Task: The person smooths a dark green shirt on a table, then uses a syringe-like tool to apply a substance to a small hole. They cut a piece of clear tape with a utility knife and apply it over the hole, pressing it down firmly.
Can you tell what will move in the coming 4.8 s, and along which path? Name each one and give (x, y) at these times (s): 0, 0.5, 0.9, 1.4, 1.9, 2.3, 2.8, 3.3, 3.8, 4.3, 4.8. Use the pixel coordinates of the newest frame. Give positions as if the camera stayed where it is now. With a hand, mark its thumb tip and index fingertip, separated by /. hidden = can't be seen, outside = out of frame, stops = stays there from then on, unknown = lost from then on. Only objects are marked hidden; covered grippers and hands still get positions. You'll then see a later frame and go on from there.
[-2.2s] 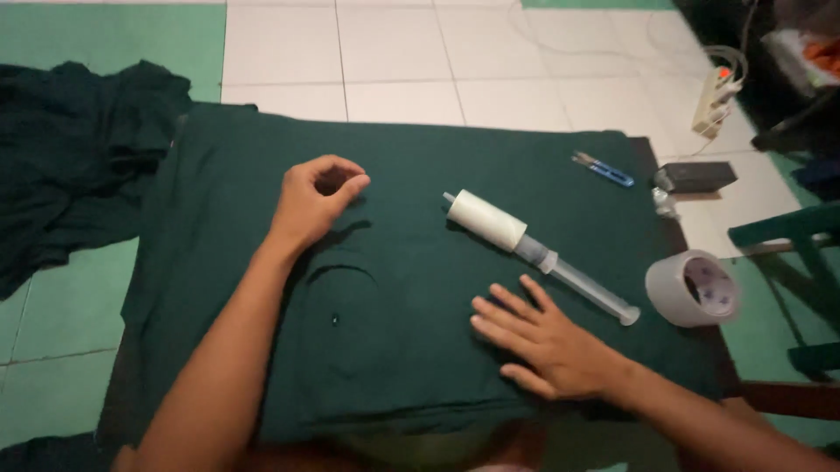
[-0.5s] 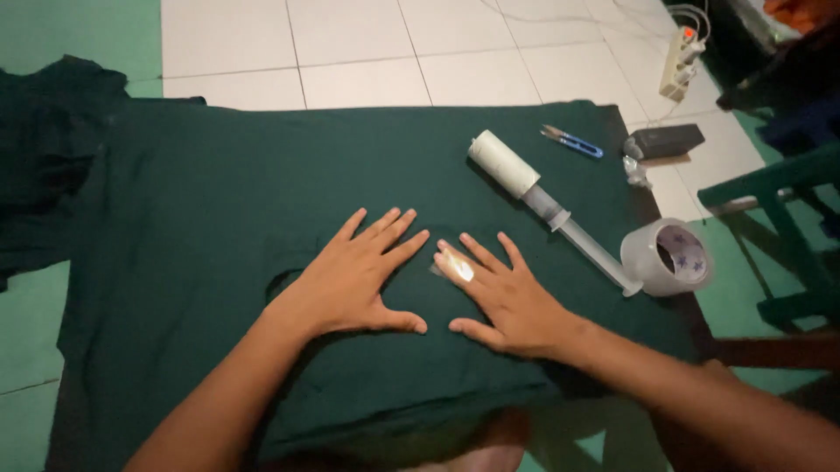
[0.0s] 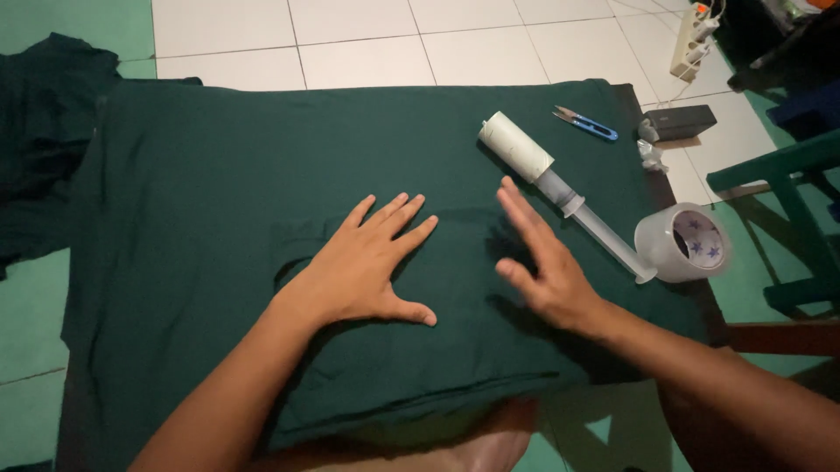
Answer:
piece of clear tape: (516, 210) (492, 221) (478, 247) (453, 301) (455, 300) (470, 257) (483, 237) (488, 228) (506, 212) (465, 263) (494, 237)
left hand: (436, 330)/(437, 223) (435, 331)/(434, 224) (434, 332)/(433, 226) (432, 344)/(434, 224) stops
right hand: (493, 267)/(494, 196) (479, 292)/(468, 223) (474, 301)/(461, 235) (471, 365)/(439, 299) (468, 364)/(438, 301) (468, 328)/(451, 257) (470, 284)/(466, 222) (467, 294)/(466, 218) (476, 287)/(481, 210) (465, 327)/(445, 253) (476, 371)/(473, 221)

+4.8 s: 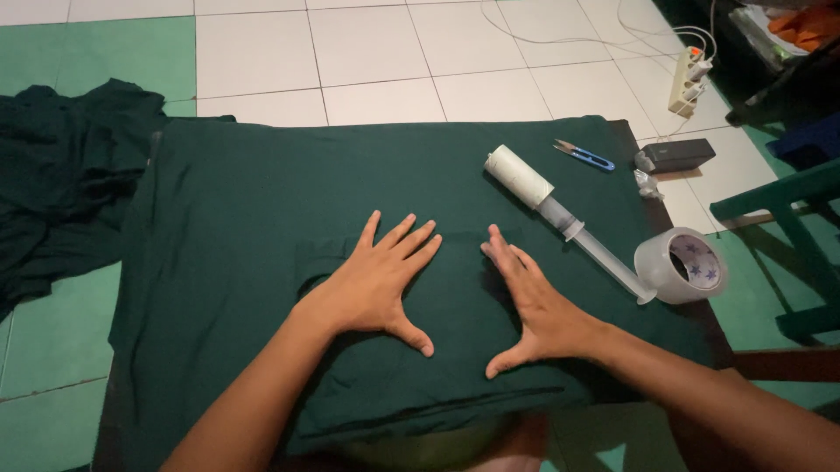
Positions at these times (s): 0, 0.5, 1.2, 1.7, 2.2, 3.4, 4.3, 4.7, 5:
piece of clear tape: (500, 257) (485, 273) (482, 293) (479, 308) (459, 294) (447, 292) (454, 290) (442, 273) (444, 276)
left hand: (441, 360)/(441, 240) (440, 361)/(443, 239) (450, 334)/(452, 248) (448, 338)/(450, 255) (451, 300)/(452, 280) (439, 281)/(442, 279) (442, 279)/(439, 281) (444, 283)/(442, 251) (437, 291)/(442, 244)
right hand: (484, 384)/(480, 242) (480, 372)/(466, 272) (484, 354)/(460, 297) (484, 367)/(453, 314) (466, 362)/(440, 294) (452, 347)/(435, 296) (445, 337)/(427, 296) (444, 337)/(425, 280) (445, 336)/(424, 281)

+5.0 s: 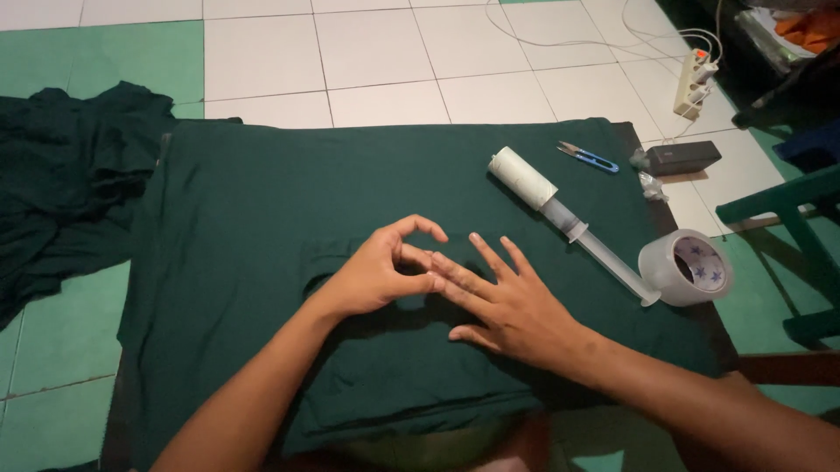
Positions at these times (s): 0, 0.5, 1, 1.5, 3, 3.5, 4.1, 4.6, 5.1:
piece of clear tape: (448, 277) (449, 281) (455, 277) (465, 289) (445, 351) (482, 300) (476, 284) (465, 292) (465, 295)
left hand: (441, 291)/(446, 245) (439, 291)/(452, 238) (440, 282)/(454, 238) (423, 231)/(437, 216) (348, 177)/(378, 185) (356, 180)/(382, 189) (355, 181)/(385, 190) (333, 183)/(330, 164) (363, 227)/(330, 177)
right hand: (449, 337)/(428, 281) (447, 332)/(425, 283) (450, 327)/(428, 276) (454, 348)/(435, 287) (465, 413)/(425, 361) (477, 365)/(460, 297) (463, 342)/(450, 281) (464, 342)/(448, 284) (465, 343)/(445, 287)

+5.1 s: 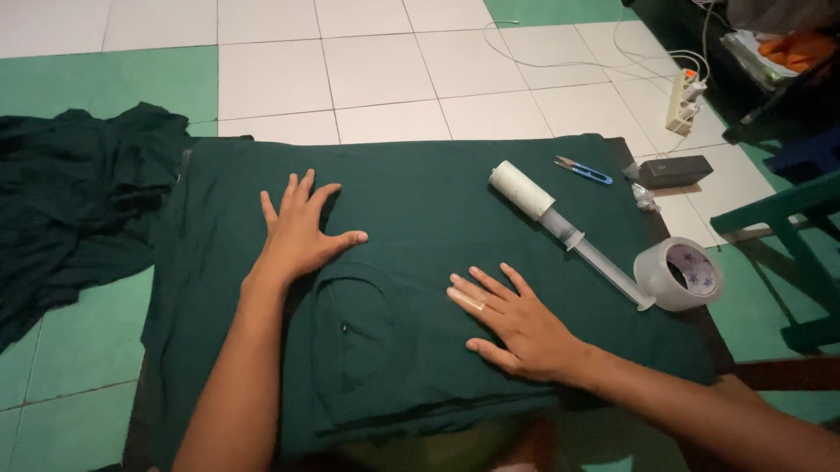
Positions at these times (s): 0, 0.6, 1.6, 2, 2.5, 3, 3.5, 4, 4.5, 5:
piece of clear tape: (467, 299) (486, 278) (490, 271) (499, 259) (498, 254) (475, 289) (498, 278) (501, 288) (473, 299) (493, 271)
left hand: (370, 236)/(338, 189) (403, 261)/(379, 203) (447, 348)/(449, 256) (447, 348)/(448, 254) (449, 349)/(448, 253) (447, 347)/(445, 253) (448, 341)/(446, 252) (446, 342)/(440, 249) stops
right hand: (468, 345)/(449, 291) (474, 340)/(465, 276) (468, 331)/(466, 267) (473, 316)/(477, 253) (480, 306)/(484, 249) (471, 340)/(456, 283) (478, 338)/(470, 272) (480, 344)/(477, 275) (471, 348)/(452, 293) (476, 330)/(471, 264)

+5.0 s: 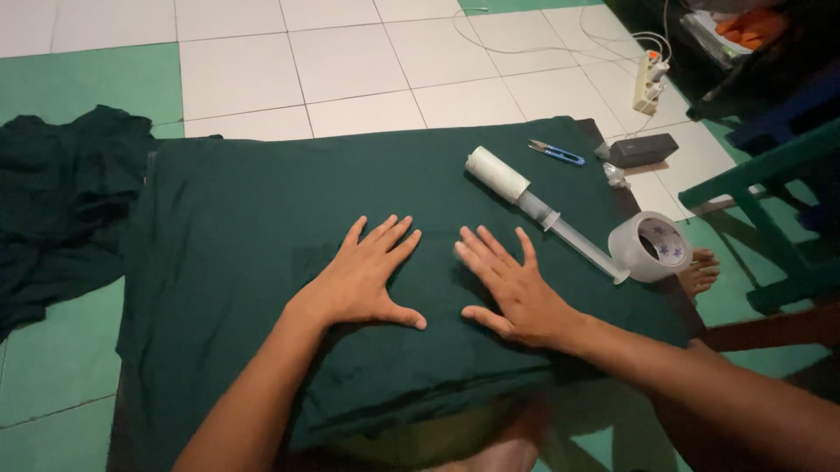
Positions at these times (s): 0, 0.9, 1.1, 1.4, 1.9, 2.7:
piece of clear tape: (474, 257) (481, 255) (483, 254) (491, 248) (471, 283) (447, 315)
right hand: (461, 316)/(452, 251) (505, 378)/(459, 247) (523, 378)/(463, 248) (485, 347)/(467, 246) (473, 353)/(450, 283) (462, 378)/(428, 320)

